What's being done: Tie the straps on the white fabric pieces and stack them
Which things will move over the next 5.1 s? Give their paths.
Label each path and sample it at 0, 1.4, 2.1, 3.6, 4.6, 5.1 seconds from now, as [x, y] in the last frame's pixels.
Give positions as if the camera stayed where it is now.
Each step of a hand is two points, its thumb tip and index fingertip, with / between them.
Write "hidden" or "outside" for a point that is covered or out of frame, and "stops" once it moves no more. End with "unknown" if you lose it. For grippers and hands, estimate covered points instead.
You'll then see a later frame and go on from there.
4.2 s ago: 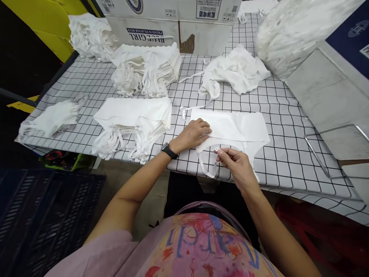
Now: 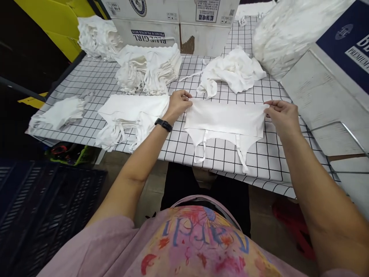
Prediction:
white camisole top with straps: [225, 121] hidden [118, 115] [108, 110] [112, 115] [123, 110]
left hand: [190, 105]/[192, 100] outside [98, 102]/[98, 96] [154, 114]/[158, 108] [114, 115]/[120, 111] [115, 114]/[119, 112]
right hand: [267, 110]/[267, 104] [228, 115]/[233, 88] [159, 103]/[161, 100] [152, 135]/[155, 136] [124, 149]/[120, 148] [118, 158]/[115, 155]

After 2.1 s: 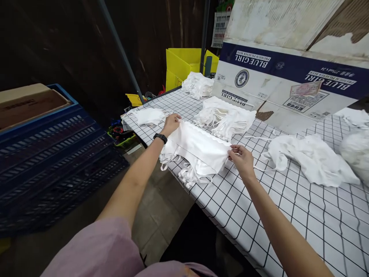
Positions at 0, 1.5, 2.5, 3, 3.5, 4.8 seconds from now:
white camisole top with straps: hidden hidden hidden hidden [320, 155] outside
left hand: [179, 124]/[182, 120] [217, 155]/[220, 151] [187, 139]/[190, 137] [187, 138]/[188, 136] [238, 162]/[241, 165] outside/[351, 169]
right hand: [229, 150]/[230, 147] [207, 171]/[208, 174] [177, 169]/[174, 166] [170, 174]/[167, 169] [266, 165]/[264, 162] unknown

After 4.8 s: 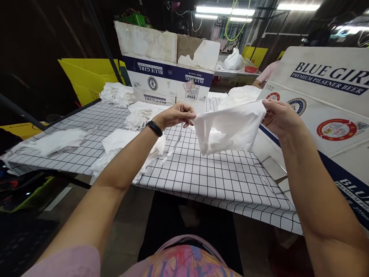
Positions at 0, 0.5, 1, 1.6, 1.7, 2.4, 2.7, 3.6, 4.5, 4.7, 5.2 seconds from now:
white camisole top with straps: [228, 128] [220, 155] [207, 167] [209, 166] [210, 165] [223, 135] [218, 134] [214, 139] [218, 142] [217, 138] [223, 114]
left hand: [196, 116]/[192, 119] [193, 122]/[186, 123] [193, 178]/[192, 177] [184, 178]/[183, 180] [184, 178]/[183, 180] [189, 119]/[188, 119] [188, 111]/[188, 111] [188, 118]/[188, 117] [186, 117]/[180, 119] [184, 118]/[180, 118] [177, 88]/[178, 85]
right hand: [257, 100]/[263, 105] [244, 127]/[247, 130] [222, 176]/[222, 170] [237, 176]/[233, 173] [239, 174]/[236, 171] [266, 126]/[263, 123] [254, 130]/[253, 129] [252, 129]/[250, 128] [260, 130]/[259, 134] [265, 127]/[266, 134] [277, 104]/[284, 108]

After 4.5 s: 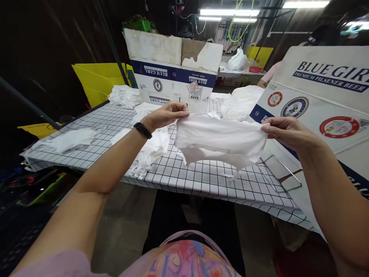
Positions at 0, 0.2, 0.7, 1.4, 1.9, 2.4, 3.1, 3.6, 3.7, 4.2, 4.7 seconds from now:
white camisole top with straps: [220, 139] [219, 135] [224, 112] [237, 87] [257, 111] [219, 198] [203, 156] stops
left hand: [190, 115]/[184, 118] [187, 116]/[184, 116] [181, 89]/[182, 86] [187, 53]/[184, 40] [183, 80]/[167, 70] [172, 159]/[164, 151] [187, 143]/[188, 139] [230, 170]/[231, 163] [230, 170]/[231, 163] [230, 173]/[232, 163] [228, 168]/[232, 163]
right hand: [260, 127]/[260, 131] [265, 124]/[266, 132] [277, 102]/[284, 106] [308, 72]/[311, 63] unknown

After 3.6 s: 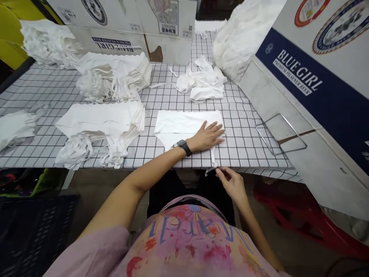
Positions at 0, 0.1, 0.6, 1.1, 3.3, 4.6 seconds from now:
right hand: [216, 169]/[215, 172] [213, 171]/[214, 171] [222, 185]/[222, 197] [217, 167]/[218, 165] [226, 212]/[218, 207] [213, 170]/[211, 169]

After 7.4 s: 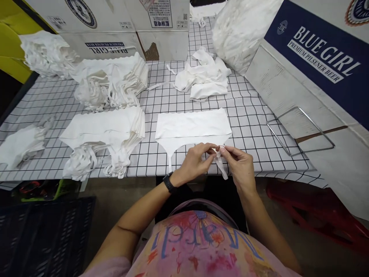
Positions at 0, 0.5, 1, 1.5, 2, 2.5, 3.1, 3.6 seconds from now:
white camisole top with straps: [194, 128] [193, 124] [192, 121] [192, 121] [192, 121] [192, 123] [190, 133] [186, 140]
left hand: [214, 152]/[217, 149] [207, 133]/[207, 135] [207, 130]/[207, 132] [208, 132]/[206, 135] [206, 131]/[204, 137] [205, 132]/[204, 137] [160, 163]/[162, 164] [175, 182]/[177, 185]
right hand: [219, 148]/[218, 146] [211, 137]/[211, 141] [207, 132]/[210, 139] [207, 132]/[212, 140] [209, 132]/[212, 138] [215, 141]/[218, 140] [178, 184]/[178, 179] [171, 196]/[173, 199]

